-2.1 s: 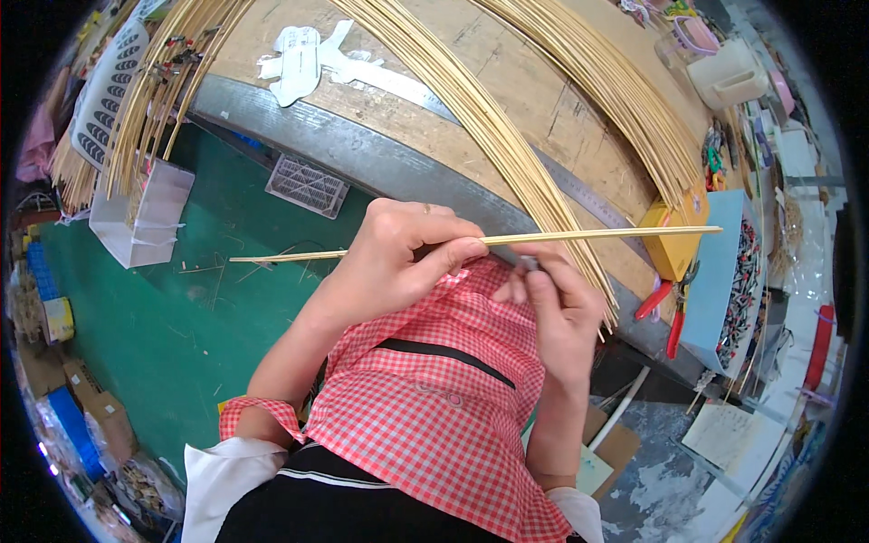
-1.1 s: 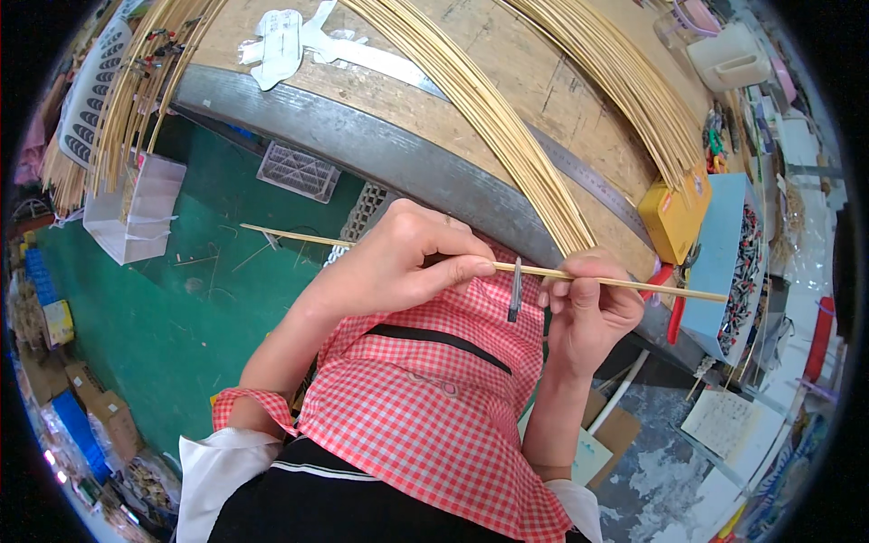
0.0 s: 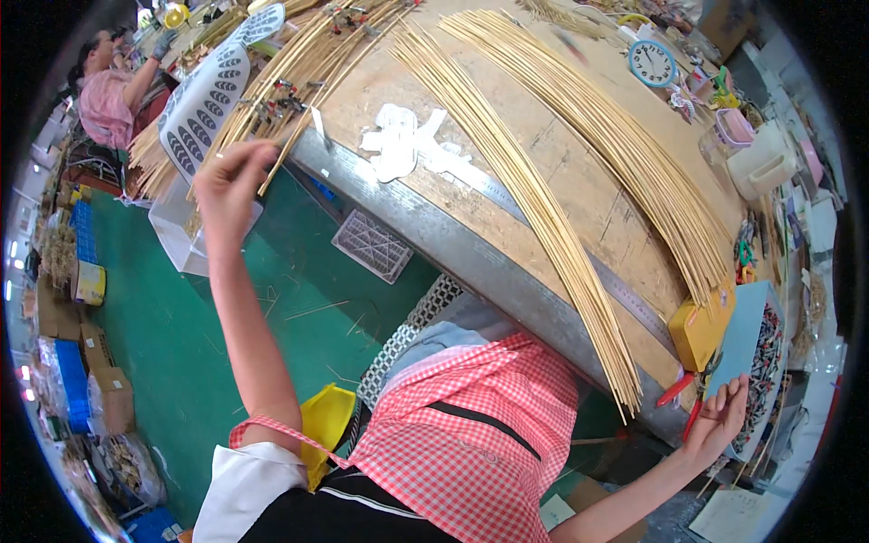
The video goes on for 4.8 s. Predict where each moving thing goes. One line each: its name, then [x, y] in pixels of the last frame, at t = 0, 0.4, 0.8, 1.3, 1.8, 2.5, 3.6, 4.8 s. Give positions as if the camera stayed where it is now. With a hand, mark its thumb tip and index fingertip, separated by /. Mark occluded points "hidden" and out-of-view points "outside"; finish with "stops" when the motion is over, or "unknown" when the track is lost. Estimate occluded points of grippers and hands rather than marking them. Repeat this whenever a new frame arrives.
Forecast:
bunch of thin bamboo strips: [333, 75] [267, 50] hidden hidden hidden hidden hidden hidden
bunch of thin bamboo strips: hidden hidden hidden hidden [668, 194] [451, 227] [462, 235] [471, 241]
left hand: [267, 151]/[270, 142] [204, 125]/[203, 119] [222, 143]/[223, 128] [327, 189]/[334, 173] [428, 231]/[442, 212] [464, 243]/[472, 238] [479, 263]/[482, 262] [491, 274]/[494, 272]
right hand: [744, 393]/[743, 374] [724, 365]/[718, 352] [690, 262]/[695, 258] [700, 262]/[702, 258] [690, 295]/[690, 294] [558, 366]/[557, 362] [598, 335]/[605, 329] [534, 378]/[540, 369]

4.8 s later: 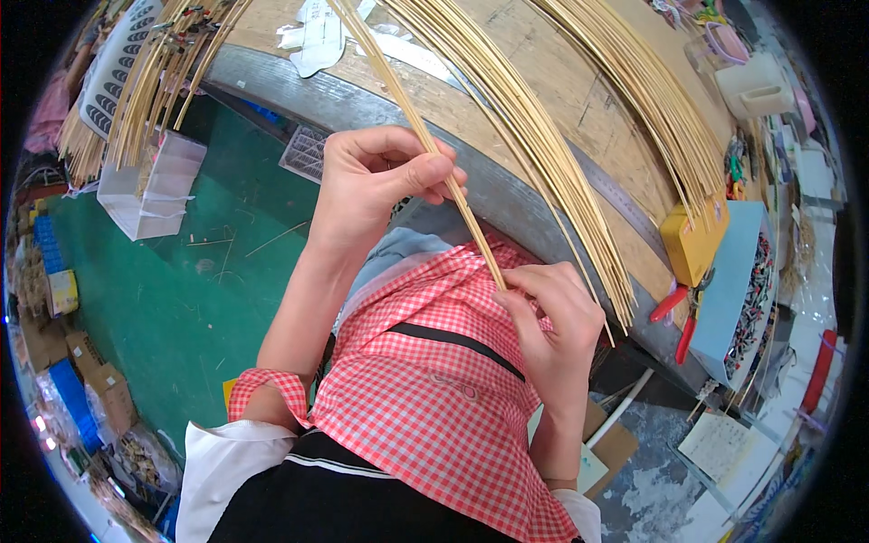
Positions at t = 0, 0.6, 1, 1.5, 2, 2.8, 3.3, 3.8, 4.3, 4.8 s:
bunch of thin bamboo strips: [414, 122] [449, 142] [622, 167] [792, 222] [701, 225] [658, 199] [602, 137] [596, 140] [602, 162] [622, 219]
left hand: [443, 160]/[448, 159] [462, 182]/[462, 172] [521, 238]/[529, 201] [594, 234]/[605, 211] [540, 228]/[547, 210] [563, 207]/[580, 188] [495, 185]/[499, 191] [496, 192]/[498, 201] [500, 203]/[503, 209] [521, 238]/[525, 237]
right hand: [510, 290]/[517, 280] [476, 294]/[483, 289] [546, 246]/[550, 243] [761, 207]/[749, 195] [616, 212]/[636, 211] [623, 189]/[625, 189] [760, 297]/[757, 293] [752, 311]/[755, 312] [672, 249]/[663, 239] [578, 259]/[575, 241]

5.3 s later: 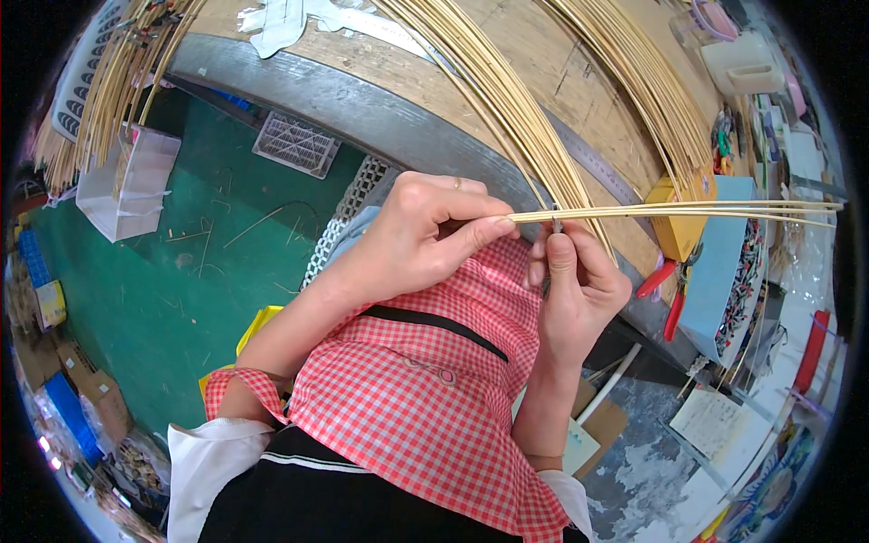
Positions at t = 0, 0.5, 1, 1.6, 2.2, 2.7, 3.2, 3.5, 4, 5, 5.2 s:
bunch of thin bamboo strips: [611, 212] [619, 253] [562, 252] [558, 271] [522, 228] [524, 228] [512, 218] [521, 213] [515, 195] [517, 204] [514, 209]
small metal clip with red grip: [557, 228] [447, 240] hidden hidden [289, 231] [289, 229] [285, 230] [294, 232] stops
small metal clip with red grip: hidden hidden hidden hidden hidden hidden hidden hidden [509, 211] [521, 224] [514, 225]
left hand: [504, 227]/[506, 220] [457, 211]/[469, 194] [494, 254]/[506, 234] [491, 271]/[502, 249] [485, 232]/[489, 223] [482, 229]/[483, 220] [478, 220]/[481, 213] [479, 215]/[481, 209] [467, 200]/[469, 198] [477, 206]/[480, 201] [484, 214]/[485, 203]
right hand: [551, 235]/[550, 212] [618, 249]/[614, 233] [459, 249]/[454, 232] [598, 281]/[593, 267] [745, 287]/[750, 282] [724, 300]/[731, 302] [756, 301]/[754, 309] [704, 251]/[707, 236] [521, 206]/[533, 207] [523, 237]/[521, 213] [518, 235]/[516, 209]

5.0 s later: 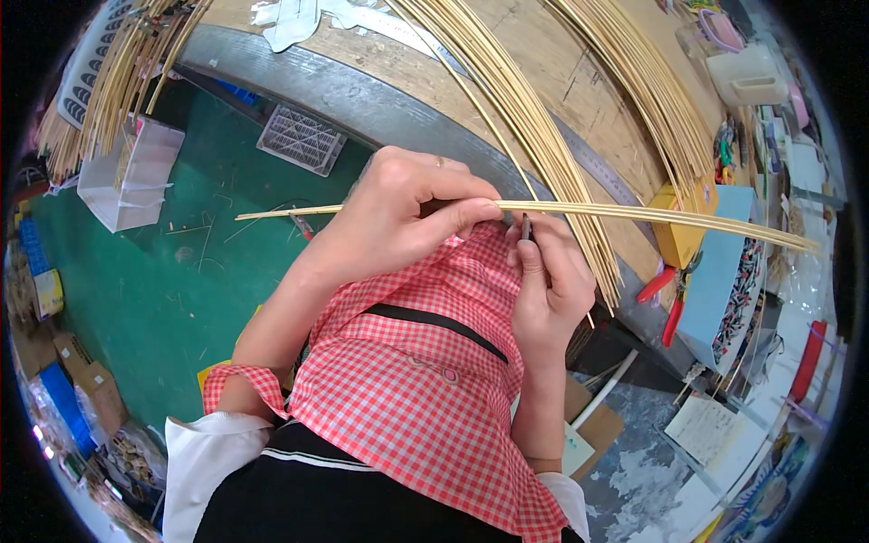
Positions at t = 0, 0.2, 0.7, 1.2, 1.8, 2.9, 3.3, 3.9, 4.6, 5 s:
bunch of thin bamboo strips: [523, 206] [520, 211] [526, 226] [518, 230] [501, 217] [526, 229] [521, 266] [518, 272] [481, 200] [489, 203]
small metal clip with red grip: [301, 225] [302, 224] [306, 228] [293, 223] [277, 217] [280, 214] [281, 213] [287, 227] [234, 226] [246, 226]
small metal clip with red grip: [525, 227] [519, 228] [517, 246] [482, 255] [501, 241] [449, 239] hidden hidden [307, 214] [318, 214]
left hand: [485, 207]/[487, 202] [491, 216]/[492, 205] [492, 229]/[494, 226] [467, 225]/[482, 207] [476, 223]/[492, 209] [455, 205]/[477, 173] [502, 268]/[521, 246] [506, 276]/[514, 255] [474, 198]/[468, 205] [478, 199]/[474, 206]
right hand: [528, 240]/[526, 216] [523, 237]/[522, 212] [584, 235]/[591, 203] [577, 240]/[561, 223] [492, 272]/[491, 248] [565, 239]/[561, 222] [470, 255]/[473, 242] [592, 289]/[593, 277] [739, 296]/[743, 290] [727, 297]/[731, 296]

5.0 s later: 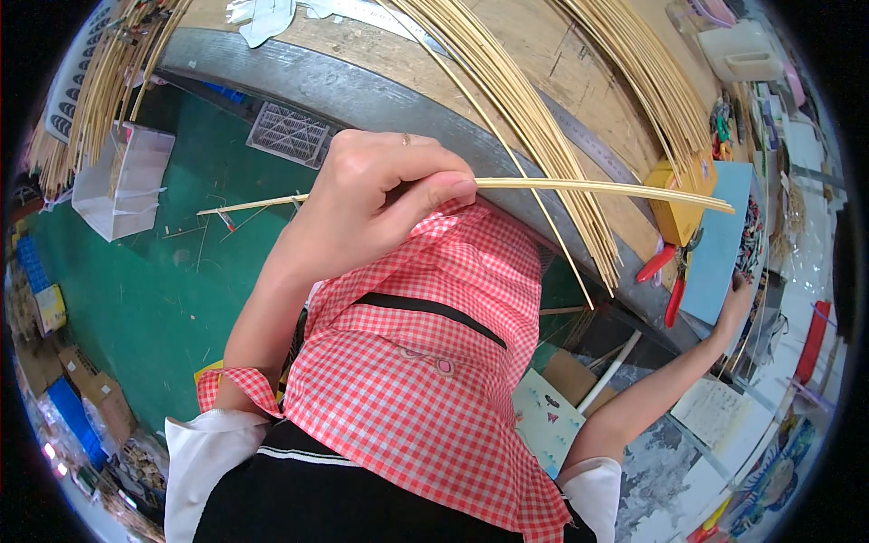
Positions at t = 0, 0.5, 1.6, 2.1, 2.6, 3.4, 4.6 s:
bunch of thin bamboo strips: [475, 182] [464, 179] [470, 199] [476, 201] [486, 223] [507, 139] hidden
small metal clip with red grip: [225, 220] [212, 223] [215, 218] [220, 221] [254, 220] hidden hidden
small metal clip with red grip: [297, 204] [291, 204] [304, 214] [312, 217] [320, 180] [333, 133] hidden
small metal clip with red grip: hidden hidden [515, 218] [519, 218] [544, 264] [670, 246] hidden
left hand: [462, 178]/[460, 186] [461, 174]/[457, 179] [480, 200]/[479, 193] [483, 204]/[484, 197] [480, 207]/[486, 195] [256, 115]/[258, 102] [118, 80]/[126, 58]
right hand: [730, 277]/[734, 276] [758, 296]/[756, 293] [508, 231]/[504, 199] [513, 231]/[511, 198] [616, 241]/[598, 228] [743, 314]/[743, 295] [665, 121]/[673, 116]

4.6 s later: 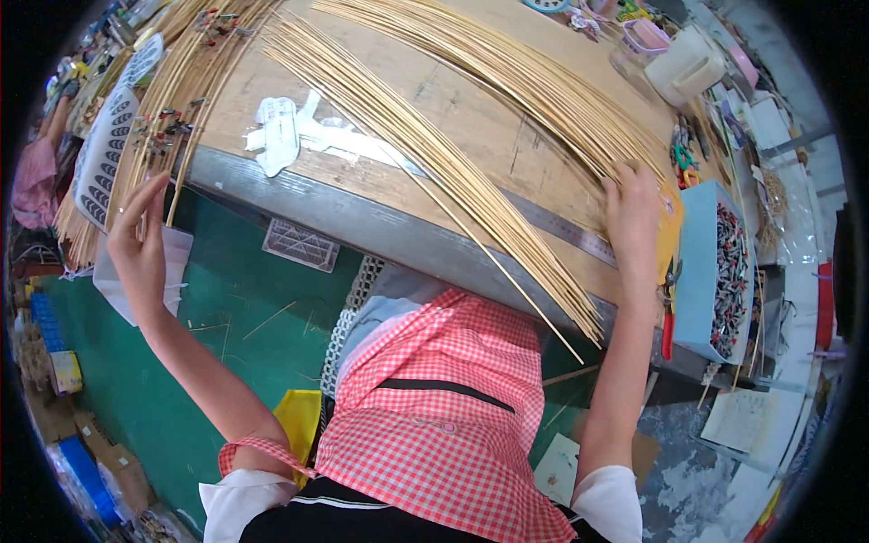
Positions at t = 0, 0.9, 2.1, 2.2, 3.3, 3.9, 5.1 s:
bunch of thin bamboo strips: hidden [574, 114] [338, 209] [339, 209] [347, 217] [350, 216] [411, 246]
left hand: [157, 195]/[162, 176] [304, 217]/[315, 199] [344, 207]/[360, 200] [345, 207]/[361, 201] [353, 215]/[366, 210] [366, 219]/[377, 214] [407, 251]/[414, 225]
right hand: [615, 178]/[622, 171] [662, 194]/[661, 191] [500, 316]/[497, 311] [499, 317]/[496, 312] [506, 271]/[511, 265] [545, 286]/[543, 288] [464, 333]/[464, 324]

